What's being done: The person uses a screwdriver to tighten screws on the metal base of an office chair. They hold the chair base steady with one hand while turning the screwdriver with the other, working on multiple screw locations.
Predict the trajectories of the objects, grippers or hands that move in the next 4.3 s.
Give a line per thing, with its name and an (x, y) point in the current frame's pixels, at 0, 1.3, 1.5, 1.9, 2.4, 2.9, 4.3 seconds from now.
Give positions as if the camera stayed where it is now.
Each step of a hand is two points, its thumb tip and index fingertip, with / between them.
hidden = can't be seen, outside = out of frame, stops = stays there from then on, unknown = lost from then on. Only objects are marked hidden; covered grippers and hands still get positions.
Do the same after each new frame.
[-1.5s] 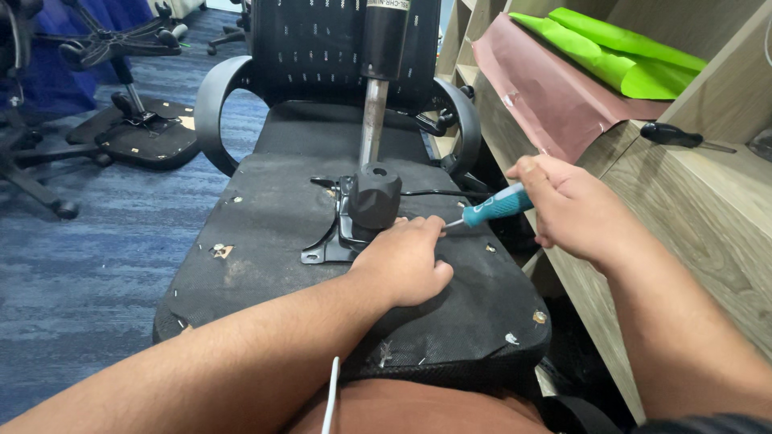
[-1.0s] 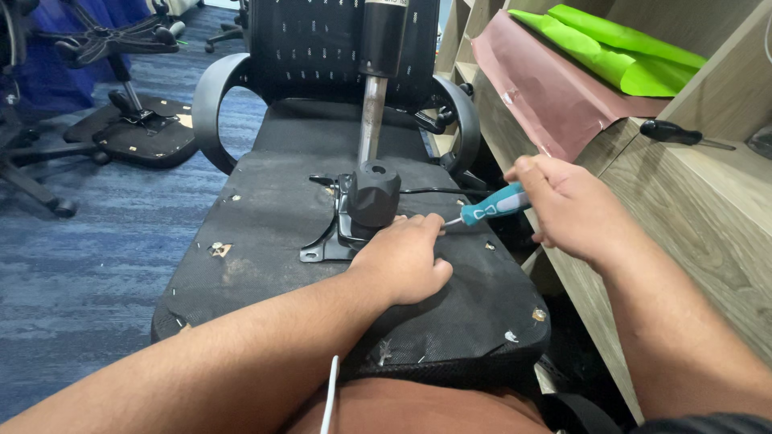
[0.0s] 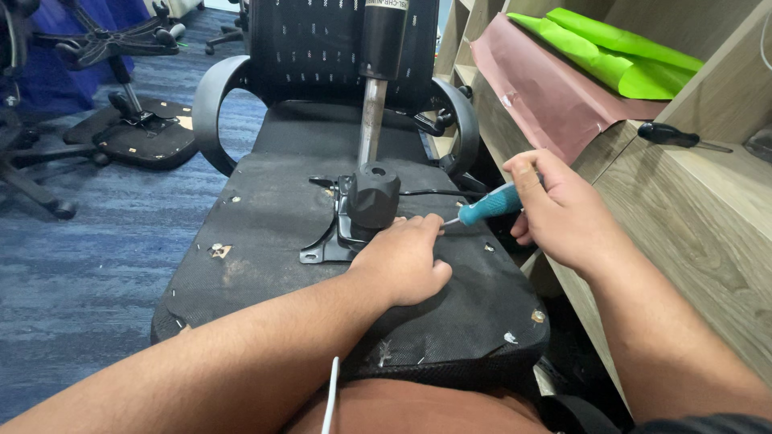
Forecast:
teal and grey screwdriver: (487, 206) (396, 147) (348, 134) (287, 146) (288, 151) (283, 153) (249, 192)
left hand: (439, 268)/(434, 235) (407, 160)/(391, 131) (358, 138)/(340, 114) (301, 143)/(284, 141) (303, 144)/(287, 146) (300, 149)/(212, 80) (206, 124)/(208, 143)
right hand: (514, 168)/(504, 173) (411, 238)/(421, 195) (413, 237)/(418, 203) (408, 244)/(401, 232) (408, 246)/(401, 238) stops

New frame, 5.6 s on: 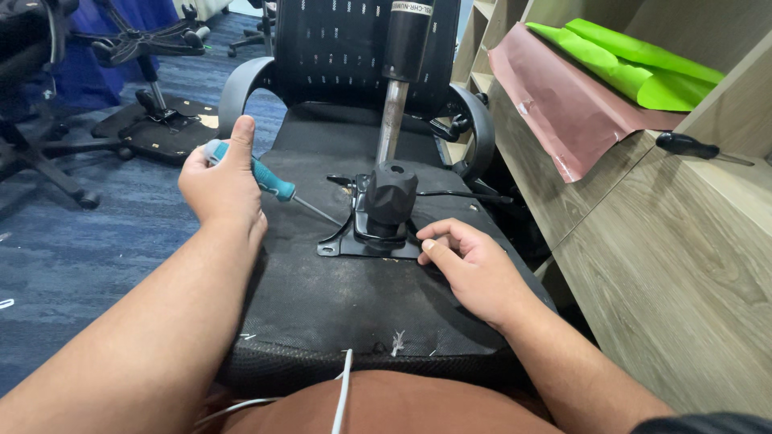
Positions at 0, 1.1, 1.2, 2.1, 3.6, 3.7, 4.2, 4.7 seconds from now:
left hand: (247, 121)/(237, 145) (219, 123)/(200, 121) (216, 142)/(211, 126) (250, 122)/(226, 131) (231, 116)/(233, 125) (225, 117)/(231, 114) (206, 129)/(216, 143) (198, 115)/(223, 126)

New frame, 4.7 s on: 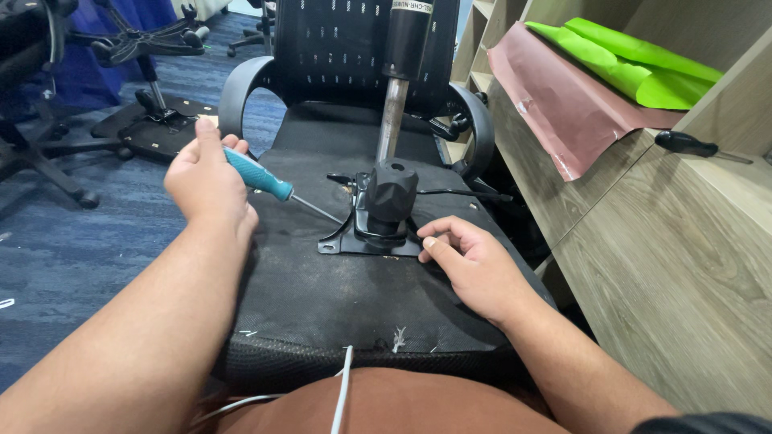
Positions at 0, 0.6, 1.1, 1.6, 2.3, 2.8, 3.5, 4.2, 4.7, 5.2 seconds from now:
teal and grey screwdriver: (270, 183) (270, 189) (276, 177) (271, 185) (276, 175) (270, 182) (276, 168) (273, 178) stops
left hand: (198, 114)/(223, 125) (216, 141)/(226, 149) (239, 130)/(217, 133) (226, 111)/(228, 134) (238, 122)/(223, 134) (228, 115)/(224, 118) (226, 112)/(223, 108) (243, 121)/(222, 120) (215, 118)/(227, 116) (237, 121)/(218, 137)

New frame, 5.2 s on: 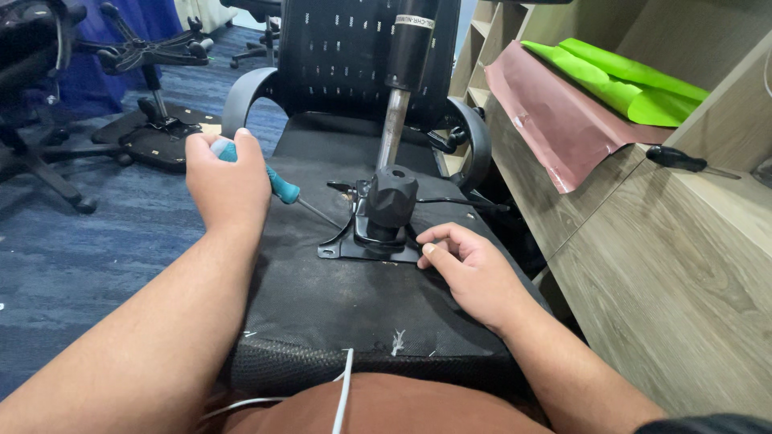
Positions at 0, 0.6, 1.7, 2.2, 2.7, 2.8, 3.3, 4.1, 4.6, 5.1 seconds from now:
left hand: (244, 130)/(225, 145) (243, 140)/(230, 159) (236, 164)/(239, 166) (250, 156)/(243, 169) (259, 144)/(242, 157) (262, 143)/(252, 145) (264, 144)/(247, 147) (259, 137)/(245, 157) (263, 135)/(247, 151) (257, 152)/(238, 167)

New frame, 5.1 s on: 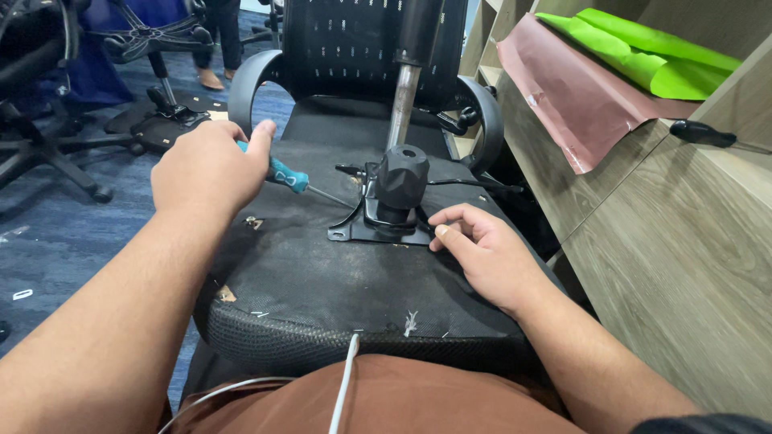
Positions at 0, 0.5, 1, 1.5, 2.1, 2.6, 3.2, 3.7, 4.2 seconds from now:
left hand: (263, 137)/(244, 153) (269, 133)/(248, 149) (263, 133)/(250, 141) (263, 129)/(257, 127) (268, 130)/(257, 134) (260, 128)/(254, 133) (271, 132)/(257, 133) (260, 131)/(255, 134) (255, 131)/(251, 140)

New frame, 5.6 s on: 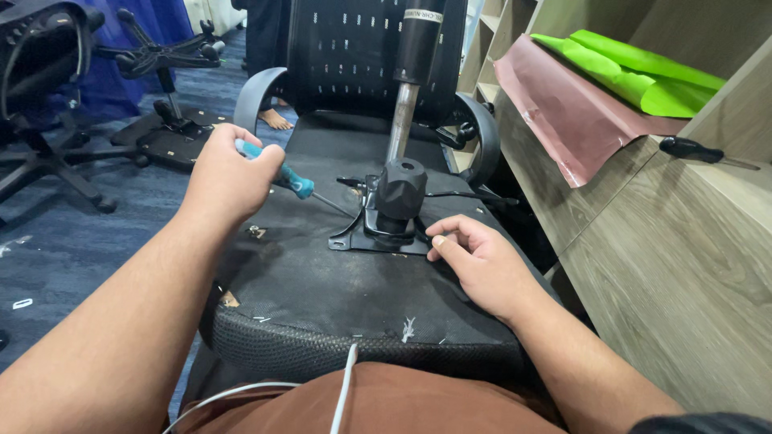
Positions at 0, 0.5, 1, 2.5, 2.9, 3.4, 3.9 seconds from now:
left hand: (275, 153)/(255, 150) (274, 151)/(254, 151) (274, 146)/(254, 147) (271, 144)/(260, 153) (276, 143)/(256, 158) (276, 140)/(254, 155) (269, 138)/(253, 154)

